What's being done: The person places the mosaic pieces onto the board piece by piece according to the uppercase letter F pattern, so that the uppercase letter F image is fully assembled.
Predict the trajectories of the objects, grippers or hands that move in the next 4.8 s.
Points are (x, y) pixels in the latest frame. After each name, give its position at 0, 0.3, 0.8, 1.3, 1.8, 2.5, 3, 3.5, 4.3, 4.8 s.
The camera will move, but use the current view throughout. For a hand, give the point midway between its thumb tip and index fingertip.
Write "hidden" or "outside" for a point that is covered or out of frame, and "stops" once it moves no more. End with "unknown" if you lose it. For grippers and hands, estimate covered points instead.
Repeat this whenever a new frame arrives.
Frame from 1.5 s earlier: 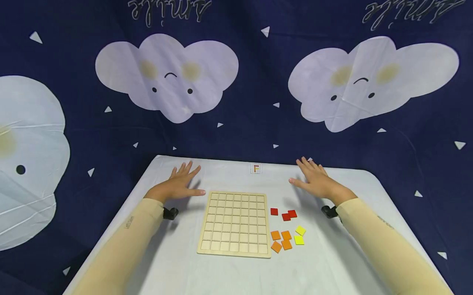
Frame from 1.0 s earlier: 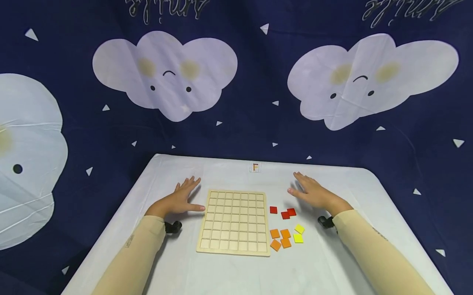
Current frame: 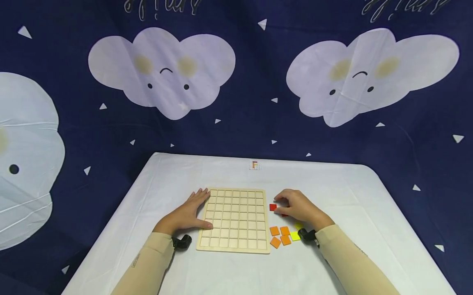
red square tile: (273, 207) (273, 207) (273, 204) (261, 198) (240, 201) (228, 199) stops
right hand: (274, 206) (271, 209) (272, 206) (259, 199) (238, 201) (226, 199) (226, 200) (248, 187) (277, 194) (286, 213)

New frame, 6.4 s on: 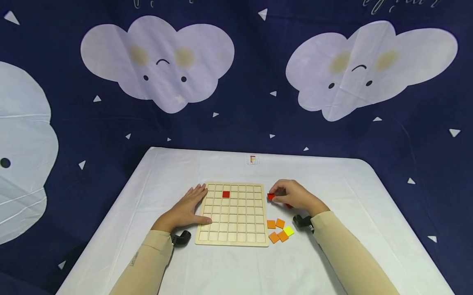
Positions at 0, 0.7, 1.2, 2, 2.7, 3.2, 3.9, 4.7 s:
red square tile: (271, 197) (248, 193) (237, 194) stops
right hand: (272, 198) (248, 193) (237, 195) (235, 196) (261, 192) (282, 194) (291, 206) (287, 204)

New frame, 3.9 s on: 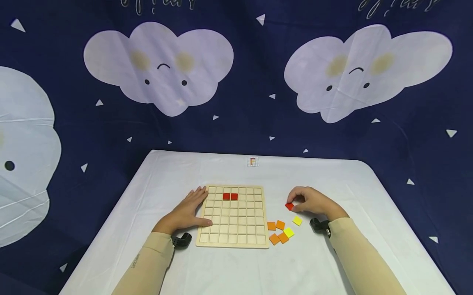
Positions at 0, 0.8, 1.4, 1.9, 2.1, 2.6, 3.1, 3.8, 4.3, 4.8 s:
red square tile: (290, 206) (287, 204) (273, 198) (257, 192) (253, 193) (246, 194) (244, 196) stops
right hand: (291, 207) (287, 205) (272, 199) (257, 194) (252, 194) (245, 196) (244, 197) (242, 198) (244, 198) (255, 197)

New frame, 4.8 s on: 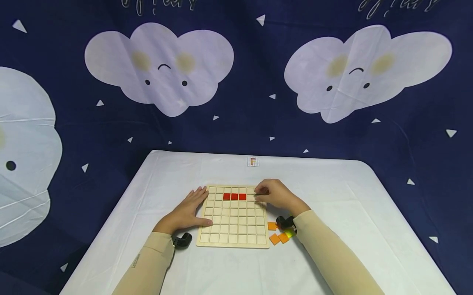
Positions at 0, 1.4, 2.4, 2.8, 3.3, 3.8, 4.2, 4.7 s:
orange square tile: (272, 226) (272, 226) (266, 216) (251, 211) (234, 206) (227, 204) stops
right hand: (256, 197) (272, 229) (265, 218) (250, 213) (233, 207) (225, 206) (224, 206) (237, 200)

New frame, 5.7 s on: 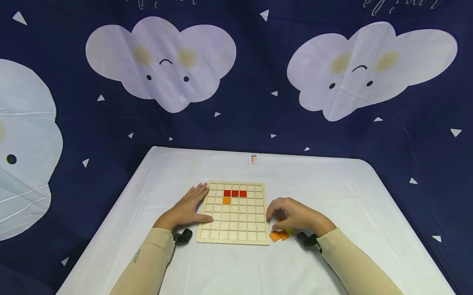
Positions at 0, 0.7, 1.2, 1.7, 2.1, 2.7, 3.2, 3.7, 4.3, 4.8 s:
orange square tile: (275, 236) (275, 237) (275, 234) (275, 225) (271, 216) (257, 207) (240, 206) (228, 208) stops
right hand: (271, 225) (276, 239) (275, 236) (275, 227) (271, 218) (256, 210) (240, 207) (227, 210) (225, 210) (229, 210)

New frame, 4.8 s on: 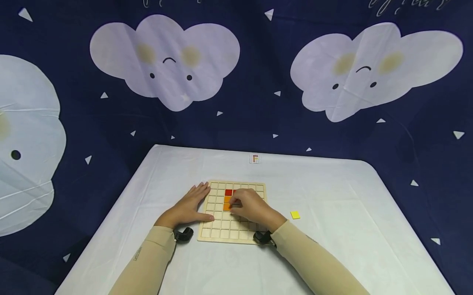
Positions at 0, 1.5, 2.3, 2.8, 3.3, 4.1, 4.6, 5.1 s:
orange square tile: hidden (282, 221) (283, 221) (280, 217) (253, 213) (229, 217) stops
right hand: (231, 209) (281, 223) (282, 223) (278, 218) (252, 214) (227, 218) (224, 219) (234, 213)

